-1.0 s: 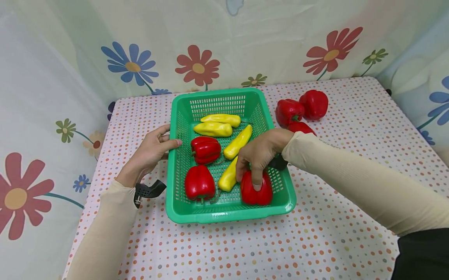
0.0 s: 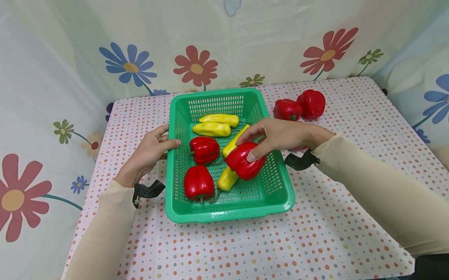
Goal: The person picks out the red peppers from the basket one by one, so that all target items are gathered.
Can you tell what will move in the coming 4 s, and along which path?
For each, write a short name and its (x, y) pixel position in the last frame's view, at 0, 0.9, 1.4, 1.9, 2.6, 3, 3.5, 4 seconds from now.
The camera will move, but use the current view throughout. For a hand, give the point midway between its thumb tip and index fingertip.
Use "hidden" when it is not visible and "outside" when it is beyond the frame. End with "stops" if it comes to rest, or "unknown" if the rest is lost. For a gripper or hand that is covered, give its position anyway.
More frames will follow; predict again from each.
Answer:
red bell pepper: (246, 161) (266, 138) (282, 131) (300, 123) (323, 120) (330, 120) (333, 122) (331, 125)
right hand: (252, 153) (276, 129) (294, 122) (315, 115) (340, 112) (348, 113) (350, 115) (347, 119)

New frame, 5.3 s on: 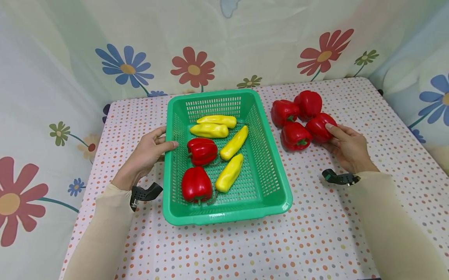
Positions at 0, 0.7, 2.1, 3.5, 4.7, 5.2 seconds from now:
right hand: (337, 122) (338, 122) (341, 124) (321, 92) (207, 147) (205, 153)

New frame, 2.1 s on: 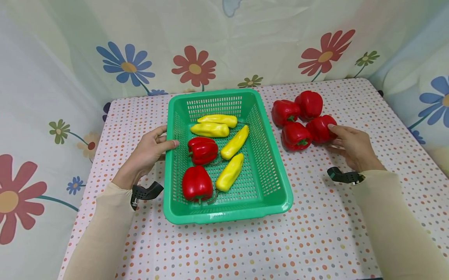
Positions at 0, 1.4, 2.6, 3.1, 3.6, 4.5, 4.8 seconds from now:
red bell pepper: (203, 150) (203, 150) (203, 152) (201, 154) (202, 151) (229, 130) (240, 129)
right hand: (342, 124) (322, 93) (208, 146) (206, 153) (209, 146) (238, 125) (251, 124)

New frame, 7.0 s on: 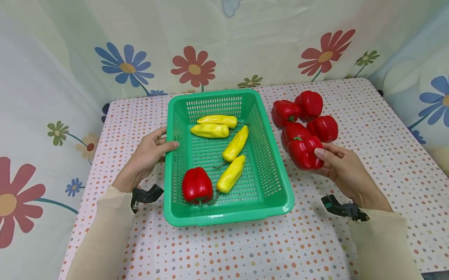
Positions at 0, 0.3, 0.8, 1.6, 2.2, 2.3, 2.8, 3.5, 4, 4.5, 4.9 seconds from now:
red bell pepper: (306, 152) (308, 157) (310, 161) (311, 162) (310, 161) (310, 161) (312, 161) (311, 161) (312, 161) (312, 161) (308, 164)
right hand: (323, 147) (326, 152) (327, 156) (328, 156) (326, 156) (327, 156) (328, 156) (325, 155) (327, 155) stops

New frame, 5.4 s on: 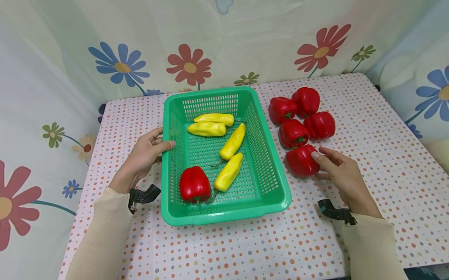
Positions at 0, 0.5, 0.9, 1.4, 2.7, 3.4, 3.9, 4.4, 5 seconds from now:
red bell pepper: (195, 184) (195, 184) (195, 184) (195, 184) (195, 189) (194, 190) (193, 190) (191, 181) (203, 165)
right hand: (327, 149) (332, 144) (326, 123) (246, 123) (198, 174) (198, 180) (197, 182) (195, 173) (207, 159)

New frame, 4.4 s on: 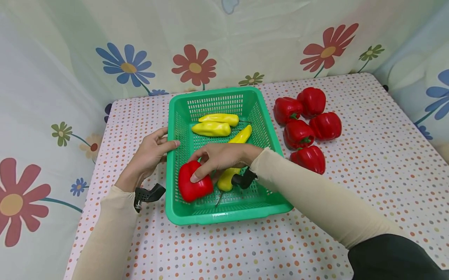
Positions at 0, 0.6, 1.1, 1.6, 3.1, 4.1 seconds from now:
red bell pepper: (195, 181) (207, 165) (232, 155) (254, 146) (308, 136) (338, 136)
right hand: (200, 173) (212, 159) (238, 147) (262, 139) (321, 127) (352, 125)

